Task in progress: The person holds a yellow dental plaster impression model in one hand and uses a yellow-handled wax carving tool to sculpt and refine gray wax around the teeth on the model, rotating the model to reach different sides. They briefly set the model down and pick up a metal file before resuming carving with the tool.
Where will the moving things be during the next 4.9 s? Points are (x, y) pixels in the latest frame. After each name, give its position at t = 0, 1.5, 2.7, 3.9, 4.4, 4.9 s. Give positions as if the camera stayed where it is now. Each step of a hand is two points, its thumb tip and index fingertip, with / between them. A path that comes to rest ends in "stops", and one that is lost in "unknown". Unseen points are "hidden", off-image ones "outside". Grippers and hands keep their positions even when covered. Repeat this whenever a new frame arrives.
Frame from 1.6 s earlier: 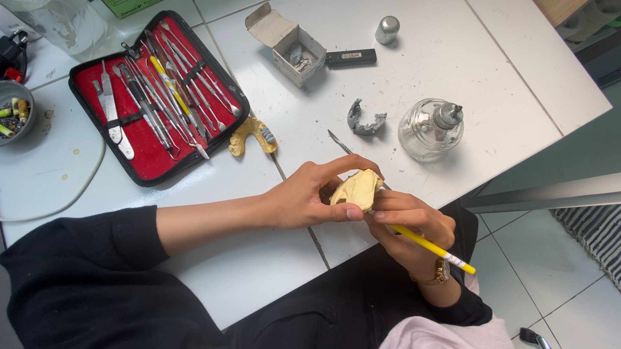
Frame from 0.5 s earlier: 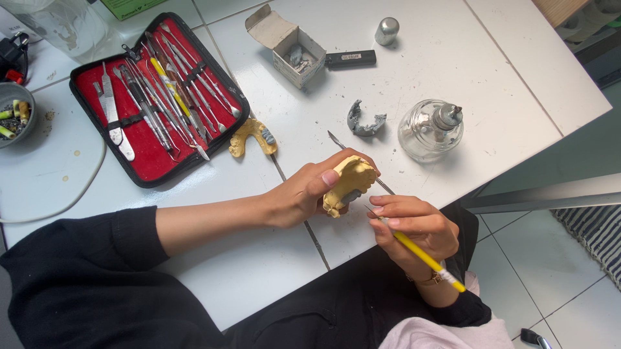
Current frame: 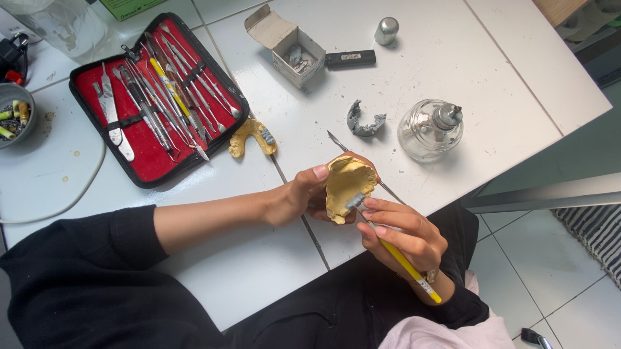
left hand: (327, 167)/(374, 184) (326, 159)/(361, 190) (344, 189)/(364, 177) (349, 188)/(370, 185) (352, 189)/(364, 198) (350, 190)/(358, 202)

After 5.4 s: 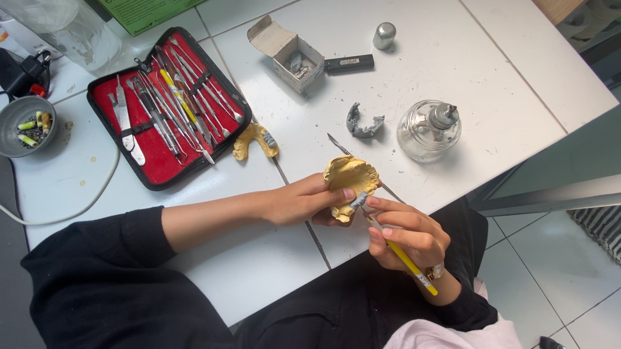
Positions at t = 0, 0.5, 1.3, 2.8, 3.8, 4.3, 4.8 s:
left hand: (352, 191)/(363, 200) (353, 192)/(352, 209) (353, 193)/(346, 218) (354, 178)/(348, 207) (351, 178)/(351, 198) (355, 183)/(344, 206) (357, 183)/(349, 205)

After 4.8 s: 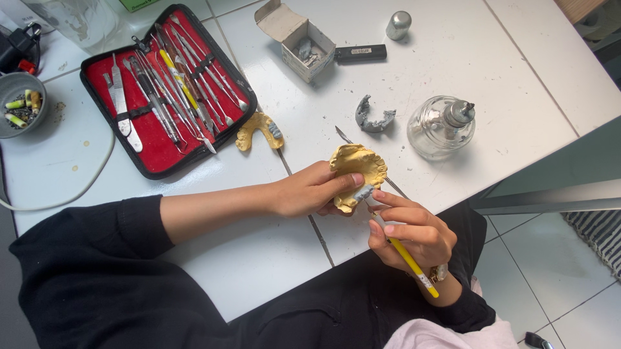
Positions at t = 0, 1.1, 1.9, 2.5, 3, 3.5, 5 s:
yellow full-palate dental plaster model: (358, 175) (362, 178) (367, 181) (307, 114) (355, 172) (358, 172) (354, 176)
yellow-handled wax carving knife: (401, 249) (400, 247) (409, 252) (430, 235) (404, 253) (399, 249) (395, 249)
left hand: (360, 178)/(351, 200) (359, 179)/(368, 172) (359, 195)/(371, 161) (294, 107)/(340, 106) (352, 163)/(362, 168) (357, 163)/(360, 175) (354, 166)/(356, 181)
right hand: (369, 221)/(392, 221) (367, 219)/(387, 219) (376, 229)/(397, 223) (408, 209)/(429, 201) (377, 232)/(400, 229) (374, 221)/(399, 223) (366, 223)/(389, 223)

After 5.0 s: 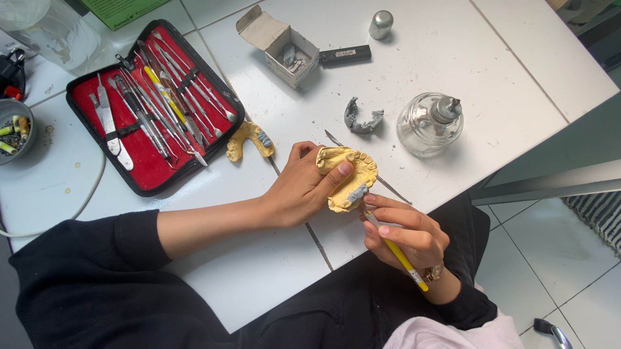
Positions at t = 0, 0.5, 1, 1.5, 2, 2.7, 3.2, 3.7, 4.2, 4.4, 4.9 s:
yellow full-palate dental plaster model: (348, 177) (349, 176) (352, 175) (354, 183) (348, 168) (328, 150) (350, 165) (362, 178) (363, 170) stops
yellow-handled wax carving knife: (394, 247) (398, 248) (404, 252) (396, 259) (529, 272) (418, 198) (414, 205) (422, 201) (409, 232) (404, 235) (397, 233)
left hand: (348, 168)/(351, 182) (349, 168)/(351, 184) (353, 172)/(352, 179) (355, 182)/(357, 182) (348, 162)/(344, 177) (332, 155)/(344, 156) (345, 180)/(355, 159) (350, 182)/(371, 156) (351, 188)/(365, 150) stops
right hand: (364, 223)/(386, 222) (367, 221)/(389, 219) (369, 224)/(387, 221) (367, 225)/(375, 221) (479, 239)/(513, 223) (391, 185)/(391, 170) (373, 190)/(396, 175) (392, 180)/(411, 169) (392, 206)/(411, 203) (382, 205)/(399, 206) (373, 204)/(392, 201)

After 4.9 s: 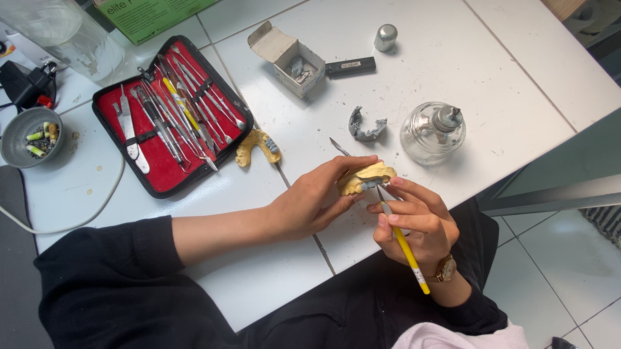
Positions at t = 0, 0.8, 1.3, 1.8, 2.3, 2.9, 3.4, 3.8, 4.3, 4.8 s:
yellow-handled wax carving knife: (402, 240) (411, 251) (413, 254) (409, 247) (410, 245) (414, 250) (403, 240) (399, 235) stops
left hand: (357, 199)/(370, 158) (358, 204)/(375, 163) (358, 198)/(369, 155) (358, 197)/(368, 156) (359, 198)/(370, 156) (359, 201)/(373, 161) (355, 195)/(367, 157) (356, 189)/(367, 155) (356, 185)/(365, 154) (356, 184)/(366, 154)
right hand: (378, 211)/(396, 208) (385, 218)/(398, 216) (389, 220)/(401, 218) (383, 215)/(400, 210) (383, 214)/(399, 208) (387, 216)/(401, 212) (380, 211)/(393, 207) (376, 206)/(390, 203) stops

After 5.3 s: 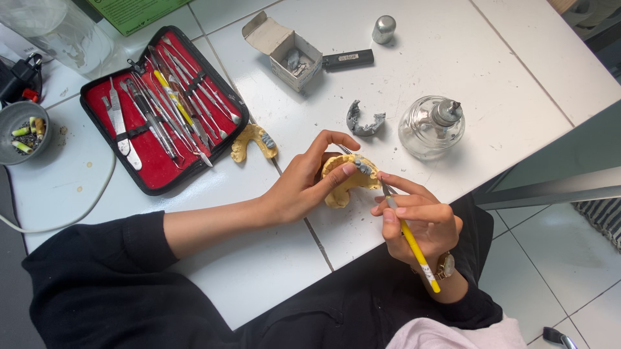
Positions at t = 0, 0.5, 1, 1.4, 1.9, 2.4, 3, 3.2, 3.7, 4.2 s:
yellow full-palate dental plaster model: (350, 176) (345, 156) (347, 168) (348, 175) (349, 175) (349, 175) (350, 177) (351, 179) (353, 188) (354, 189)
yellow-handled wax carving knife: (409, 238) (410, 227) (407, 237) (394, 241) (392, 241) (391, 241) (392, 242) (395, 244) (412, 246) (414, 245)
left hand: (350, 166)/(354, 149) (356, 189)/(350, 129) (343, 174)/(365, 129) (346, 191)/(375, 144) (346, 189)/(377, 144) (346, 190)/(377, 143) (352, 192)/(379, 145) (364, 202)/(382, 149) (368, 219)/(390, 161) (367, 221)/(390, 163)
right hand: (387, 204)/(403, 199) (389, 192)/(402, 191) (381, 210)/(397, 205) (366, 218)/(378, 215) stops

